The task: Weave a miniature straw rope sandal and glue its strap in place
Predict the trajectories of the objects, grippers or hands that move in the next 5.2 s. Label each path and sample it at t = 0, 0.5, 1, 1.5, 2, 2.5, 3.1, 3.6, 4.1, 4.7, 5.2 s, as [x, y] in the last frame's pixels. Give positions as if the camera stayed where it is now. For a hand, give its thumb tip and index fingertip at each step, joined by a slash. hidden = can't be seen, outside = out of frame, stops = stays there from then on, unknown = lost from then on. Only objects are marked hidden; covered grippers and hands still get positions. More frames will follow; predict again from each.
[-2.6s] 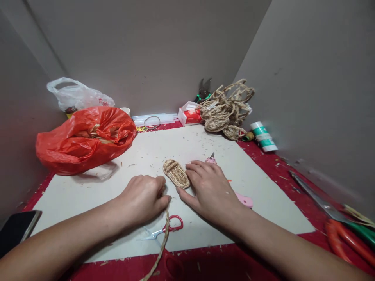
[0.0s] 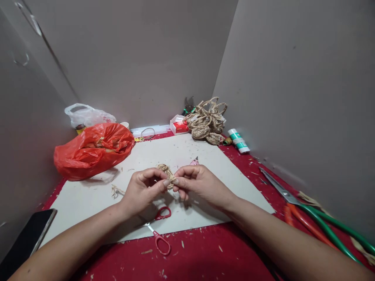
short braided straw rope strand: [124, 194] [125, 193] [168, 181] [168, 182] [169, 183] [164, 188] [170, 183] [170, 183] [127, 195] [172, 183] [144, 211]
left hand: [171, 182]/[169, 184] [167, 183]/[170, 186] [167, 183]/[168, 184] [168, 178]/[162, 178] [169, 183]/[168, 184] [170, 188]/[172, 188] [167, 184]/[171, 187] [167, 186]/[171, 186] [169, 201]/[176, 192] [171, 182]/[169, 185] [169, 187]/[165, 190]
right hand: [170, 181]/[174, 186] [169, 181]/[169, 183] [167, 181]/[169, 183] [174, 182]/[166, 184] [175, 183]/[169, 186] [175, 182]/[171, 185] [170, 183]/[171, 185] [167, 182]/[172, 185] [169, 180]/[172, 190] [175, 182]/[171, 187] [173, 185]/[165, 185]

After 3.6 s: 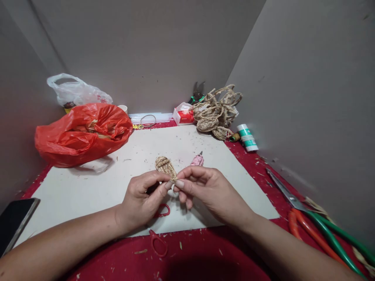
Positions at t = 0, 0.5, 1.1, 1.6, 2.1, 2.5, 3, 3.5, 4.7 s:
short braided straw rope strand: [173, 182] [121, 192] [175, 181] [140, 213] [140, 212] [139, 213] [172, 188] [174, 184] [181, 169]
left hand: [170, 185]/[175, 185] [169, 201]/[178, 191] [175, 181]/[172, 183] [173, 187]/[167, 189] [174, 185]/[168, 190] [175, 189]/[169, 193] [175, 187]/[172, 191] [174, 187]/[177, 196] [153, 175]/[164, 169]
right hand: [172, 182]/[175, 184] [174, 179]/[176, 190] [180, 181]/[175, 186] [178, 186]/[168, 184] [179, 186]/[172, 189] [177, 190]/[177, 198] [179, 189]/[182, 198] [183, 189]/[184, 197] [190, 161]/[185, 167]

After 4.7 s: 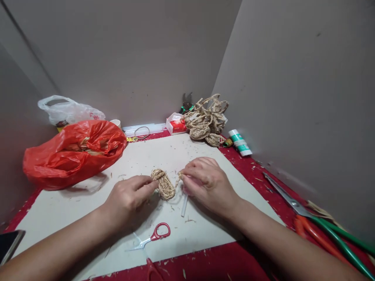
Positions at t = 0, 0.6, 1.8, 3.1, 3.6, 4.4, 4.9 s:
short braided straw rope strand: [176, 184] [153, 170] [145, 169] [151, 196] [150, 194] [150, 196] [150, 198]
left hand: [148, 193]/[159, 185] [157, 194]/[162, 191] [147, 188]/[155, 188] [147, 189]/[154, 189] [146, 187]/[150, 189] [147, 188]/[153, 196] [148, 189]/[153, 195]
right hand: [184, 174]/[181, 181] [172, 183]/[174, 188] [167, 191]/[168, 195] [166, 192]/[169, 199] stops

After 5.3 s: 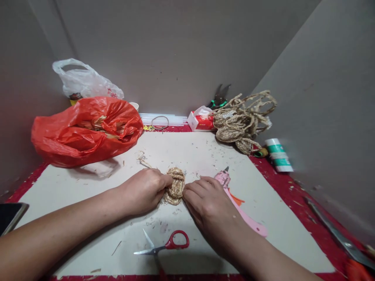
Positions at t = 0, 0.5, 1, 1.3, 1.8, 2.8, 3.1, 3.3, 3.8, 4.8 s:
miniature woven straw sandal: [176, 185] [173, 187] [172, 189] [173, 187] [181, 176] [177, 181] [177, 183] [178, 186] [178, 192] [182, 193]
short braided straw rope strand: [165, 196] [165, 200] [148, 218] [166, 243] [182, 250] [162, 230] [158, 230] [153, 221] [157, 232] [160, 236]
left hand: [163, 187]/[166, 194] [163, 190]/[165, 197] [157, 188]/[162, 195] [176, 191]/[160, 181] [184, 190]/[176, 170] [193, 200]/[188, 187] [197, 206]/[191, 191] [202, 206]/[194, 196] [195, 211]/[189, 202] [200, 216]/[193, 208]
right hand: [185, 196]/[185, 205] [184, 197]/[184, 207] [192, 197]/[184, 198] [208, 208]/[190, 205] [211, 205]/[200, 205] [199, 200]/[194, 210] [201, 198]/[199, 209] [201, 201]/[200, 212] [201, 205]/[206, 209] [198, 216]/[203, 210]

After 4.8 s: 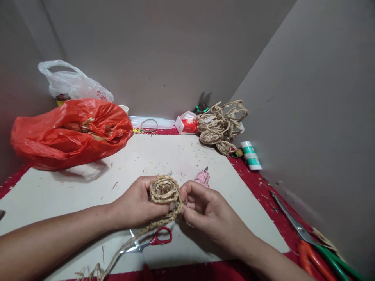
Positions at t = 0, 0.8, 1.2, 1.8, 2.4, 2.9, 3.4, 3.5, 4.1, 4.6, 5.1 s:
miniature woven straw sandal: [165, 191] [161, 191] [162, 192] [163, 196] [161, 191] [157, 194] [158, 192] [160, 193] [169, 226] [169, 220] [185, 201]
short braided straw rope strand: [144, 232] [141, 239] [140, 238] [141, 246] [136, 236] [127, 235] [133, 253] [135, 267] outside outside outside
left hand: [179, 211]/[174, 204] [174, 208]/[169, 203] [179, 209]/[172, 203] [177, 210]/[171, 204] [171, 203]/[167, 200] [169, 196]/[164, 198] [176, 191]/[177, 184] [180, 189]/[182, 188] [193, 208]/[177, 217] [192, 203]/[177, 220] [212, 194]/[188, 201]
right hand: [179, 211]/[183, 205] [175, 208]/[177, 203] [176, 206]/[178, 203] [171, 213]/[179, 206] [171, 207]/[173, 204] [172, 207]/[170, 215] [174, 206]/[167, 206] [178, 210]/[172, 211] [189, 267]/[184, 237] [180, 262]/[176, 240] [183, 230]/[185, 220]

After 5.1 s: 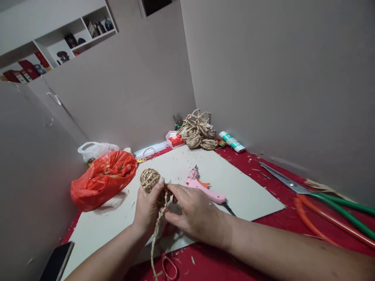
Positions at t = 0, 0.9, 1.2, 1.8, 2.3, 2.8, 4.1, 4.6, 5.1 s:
miniature woven straw sandal: [154, 186] [160, 173] [161, 175] [159, 174] [163, 177] [165, 180] [163, 176] [158, 173] [161, 178]
short braided straw rope strand: [154, 242] [161, 219] [164, 208] [163, 207] [168, 212] [171, 217] [175, 213] [159, 210] [145, 189]
left hand: [164, 178]/[161, 187] [166, 187]/[170, 173] [164, 188]/[169, 171] [162, 183]/[165, 171] [169, 188]/[172, 178] [170, 192]/[172, 176] [166, 186]/[172, 177] [159, 177]/[165, 174] [162, 183]/[169, 178]
right hand: [167, 207]/[165, 200] [174, 195]/[170, 185] [174, 193]/[171, 185] [177, 183]/[173, 181] [171, 190]/[172, 183] [175, 183]/[176, 180] [174, 187]/[173, 179] [174, 188]/[164, 180] [169, 191]/[169, 197]

